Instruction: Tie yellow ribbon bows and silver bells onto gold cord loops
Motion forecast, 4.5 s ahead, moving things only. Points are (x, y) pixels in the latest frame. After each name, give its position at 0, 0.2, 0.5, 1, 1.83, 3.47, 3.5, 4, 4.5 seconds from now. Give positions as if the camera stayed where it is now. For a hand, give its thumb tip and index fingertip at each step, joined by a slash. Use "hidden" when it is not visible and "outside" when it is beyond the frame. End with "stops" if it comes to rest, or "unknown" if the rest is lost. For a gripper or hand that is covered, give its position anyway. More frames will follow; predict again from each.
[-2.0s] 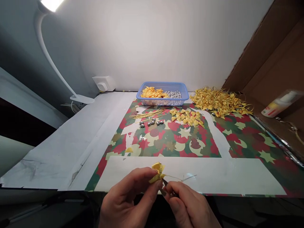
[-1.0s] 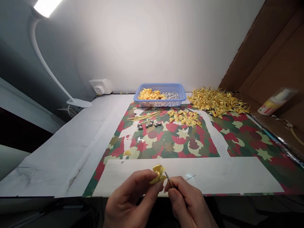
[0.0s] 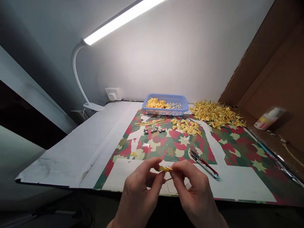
yellow ribbon bow with gold loop: (166, 168) (167, 165) (164, 164) (160, 159) (151, 162) (231, 122) (228, 124) hidden hidden
needle with yellow thread: (169, 189) (169, 189) (169, 189) (169, 189) (169, 189) (169, 189) (169, 189) (169, 189) (177, 191)
left hand: (162, 173)/(164, 164) (166, 168)/(170, 167) (168, 166)/(174, 163) (158, 162)/(162, 159) (154, 165)/(154, 158) unknown
right hand: (175, 171)/(170, 175) (176, 167)/(169, 170) (173, 165)/(165, 165) (166, 162)/(165, 172) (164, 169)/(164, 178) (235, 117)/(234, 117) (232, 121)/(231, 122) (192, 181)/(188, 186) (187, 182)/(188, 189)

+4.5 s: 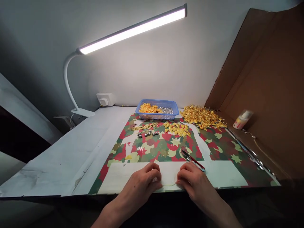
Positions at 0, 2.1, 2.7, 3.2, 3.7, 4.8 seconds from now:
needle with yellow thread: (171, 185) (159, 186) (152, 191) (157, 186) (161, 181) (158, 182)
left hand: (157, 180)/(157, 186) (158, 207)/(160, 203) unknown
right hand: (180, 179)/(180, 185) (172, 146)/(172, 155) (170, 171)/(163, 179) (172, 170)/(165, 181) (182, 160)/(173, 166) (172, 160)/(167, 168)

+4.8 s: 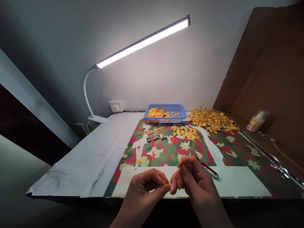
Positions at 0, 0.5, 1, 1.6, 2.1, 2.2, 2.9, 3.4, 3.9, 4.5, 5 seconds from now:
red-handled thread snips: (208, 168) (208, 168) (208, 168) (208, 168) (208, 168) (195, 160) (227, 156) (234, 157) stops
needle with yellow thread: (171, 185) (170, 191) (177, 187) (184, 183) (209, 182) (209, 180) hidden hidden hidden (193, 181) (180, 196)
yellow ribbon bow: hidden hidden hidden hidden hidden hidden hidden hidden hidden (182, 171) (180, 182)
left hand: (172, 185)/(166, 193) (170, 190)/(158, 193) (169, 195)/(159, 194) (172, 192)/(162, 193) (162, 170)/(162, 164) (158, 165)/(157, 162) (152, 163)/(153, 163) (175, 130)/(174, 128) unknown
right hand: (184, 163)/(178, 172) (182, 166)/(177, 173) (195, 160)/(189, 166) (199, 157)/(196, 164) (204, 159)/(204, 161) (204, 163)/(206, 165) (230, 153)/(236, 159) (198, 160)/(196, 164) (199, 161)/(195, 164) (188, 163)/(183, 174) (183, 166)/(181, 177)

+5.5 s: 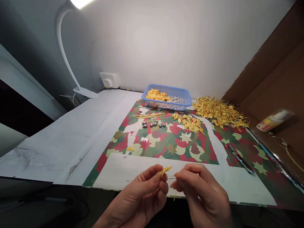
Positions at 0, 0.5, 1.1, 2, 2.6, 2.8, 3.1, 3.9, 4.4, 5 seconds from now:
yellow ribbon bow: (165, 170) (165, 170) (171, 178) (177, 187) (178, 189) (178, 190) (179, 191) (170, 181) (167, 171) (166, 170)
left hand: (164, 177)/(157, 168) (162, 177)/(159, 168) (170, 179)/(165, 177) (173, 186)/(171, 188) (174, 190)/(174, 195) (173, 191)/(173, 198) (173, 191)/(173, 195) (170, 181)/(168, 181) (161, 172)/(164, 173) (158, 160)/(164, 164)
right hand: (182, 180)/(174, 184) (182, 179)/(172, 177) (185, 183)/(173, 181) (177, 187)/(171, 188) (179, 188)/(170, 189) (178, 189)/(171, 190) (177, 190)/(170, 191) (180, 186)/(170, 190) unknown

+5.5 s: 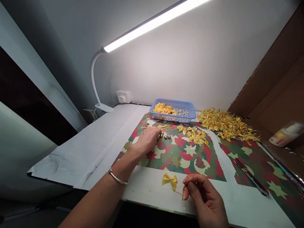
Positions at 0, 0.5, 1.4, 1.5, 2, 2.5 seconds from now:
needle with yellow thread: (180, 192) (180, 193) (175, 183) (176, 182) (182, 178) (187, 174)
small silver bell: (163, 148) (172, 163) (174, 178) (175, 179) (174, 181) (173, 182)
left hand: (164, 135)/(164, 130) (175, 163)/(174, 164) (173, 181)/(168, 173) (173, 183)/(168, 169) (171, 182)/(178, 164) (167, 183)/(170, 165)
right hand: (191, 179)/(185, 183) (191, 181)/(187, 187) (180, 187)/(175, 187) (180, 185)/(178, 182) (181, 181)/(178, 181) (198, 167)/(195, 170)

